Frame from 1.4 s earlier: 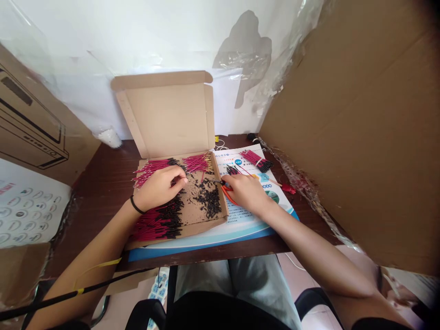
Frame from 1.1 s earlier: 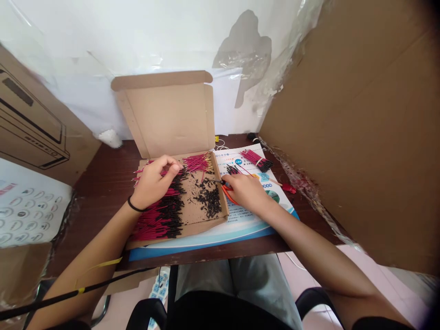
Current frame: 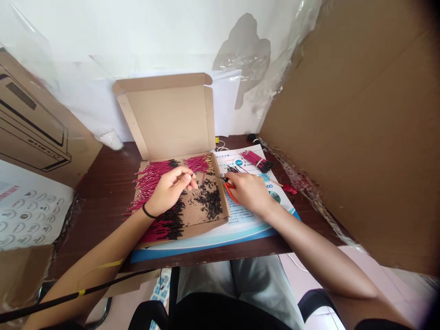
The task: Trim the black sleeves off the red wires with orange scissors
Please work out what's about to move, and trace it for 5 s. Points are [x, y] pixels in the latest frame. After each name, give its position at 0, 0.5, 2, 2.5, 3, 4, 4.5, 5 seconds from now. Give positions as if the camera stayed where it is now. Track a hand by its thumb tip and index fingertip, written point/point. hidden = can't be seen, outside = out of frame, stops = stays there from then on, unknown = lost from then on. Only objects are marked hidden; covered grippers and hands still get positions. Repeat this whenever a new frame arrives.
orange-handled scissors: [228, 185] [222, 193] stops
red wire with black sleeve: [194, 176] [203, 184] [207, 191] [207, 188] [207, 189] [207, 188] [205, 186] [204, 185]
left hand: [193, 174]/[194, 178] [202, 185]/[202, 189] [207, 191]/[206, 190] [206, 190]/[205, 189] [207, 191]/[206, 189] [206, 189]/[207, 190] [204, 185]/[206, 190] [203, 182]/[205, 190]
right hand: [229, 183]/[226, 180] [219, 189]/[214, 179] [214, 194]/[214, 189] [213, 193]/[212, 185] [218, 192]/[215, 187] [214, 195]/[215, 188] [213, 193]/[213, 185] [213, 194]/[213, 184]

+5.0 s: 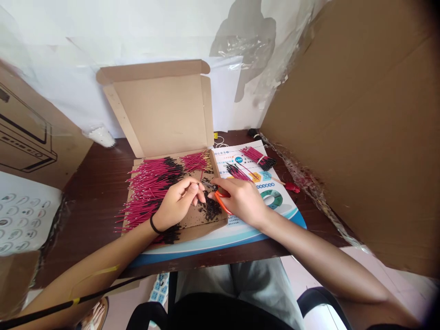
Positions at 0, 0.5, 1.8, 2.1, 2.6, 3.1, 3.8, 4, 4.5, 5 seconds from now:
left hand: [200, 182]/[202, 190] [204, 186]/[203, 193] [203, 185]/[206, 190] [203, 186]/[207, 190] [208, 183]/[210, 189] [210, 179]/[209, 186] [205, 181]/[209, 188] stops

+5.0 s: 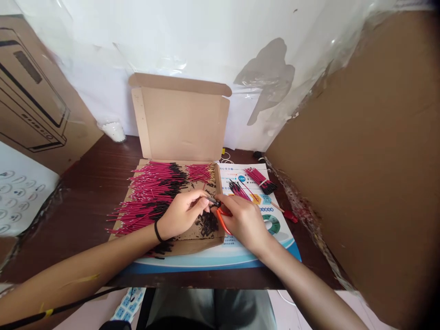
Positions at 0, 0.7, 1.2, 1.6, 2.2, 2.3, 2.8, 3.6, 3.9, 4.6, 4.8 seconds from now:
left hand: [208, 198]/[210, 206] [211, 199]/[208, 210] [207, 193]/[205, 196] [209, 195]/[206, 201] [209, 197]/[208, 204] [209, 197]/[208, 204] [211, 199]/[209, 206] [210, 198]/[209, 204] stops

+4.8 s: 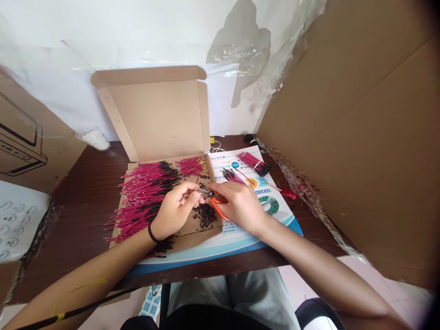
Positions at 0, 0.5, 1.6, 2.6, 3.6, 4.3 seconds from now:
orange-handled scissors: [215, 200] [217, 201] [218, 196] [226, 196] [227, 186] [225, 187]
red wire with black sleeve: hidden hidden hidden hidden [161, 179] [201, 189]
left hand: [202, 191]/[200, 194] [202, 192]/[203, 195] [195, 187]/[194, 187] [179, 177]/[183, 186] [164, 180]/[162, 185] [199, 193]/[198, 195]
right hand: [210, 198]/[207, 188] [214, 196]/[210, 192] [214, 192]/[207, 185] [217, 199]/[207, 182] [231, 185]/[225, 181] [225, 185]/[219, 177]

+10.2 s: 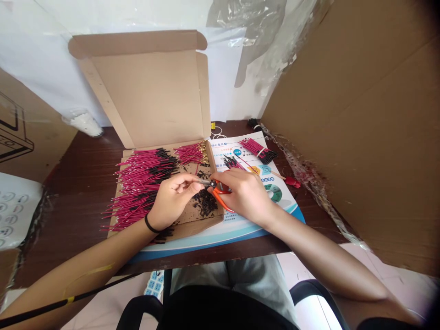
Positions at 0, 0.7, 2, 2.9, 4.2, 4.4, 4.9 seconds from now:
left hand: [203, 183]/[201, 183] [204, 185]/[202, 186] [202, 182]/[202, 182] [202, 183]/[200, 183] [198, 183]/[196, 182] [195, 178]/[194, 181] [198, 180]/[201, 181]
right hand: [214, 186]/[212, 181] [216, 186]/[216, 186] [216, 181]/[212, 175] [215, 183]/[211, 177] [204, 193]/[201, 173] [205, 195]/[199, 175] [206, 193]/[206, 163]

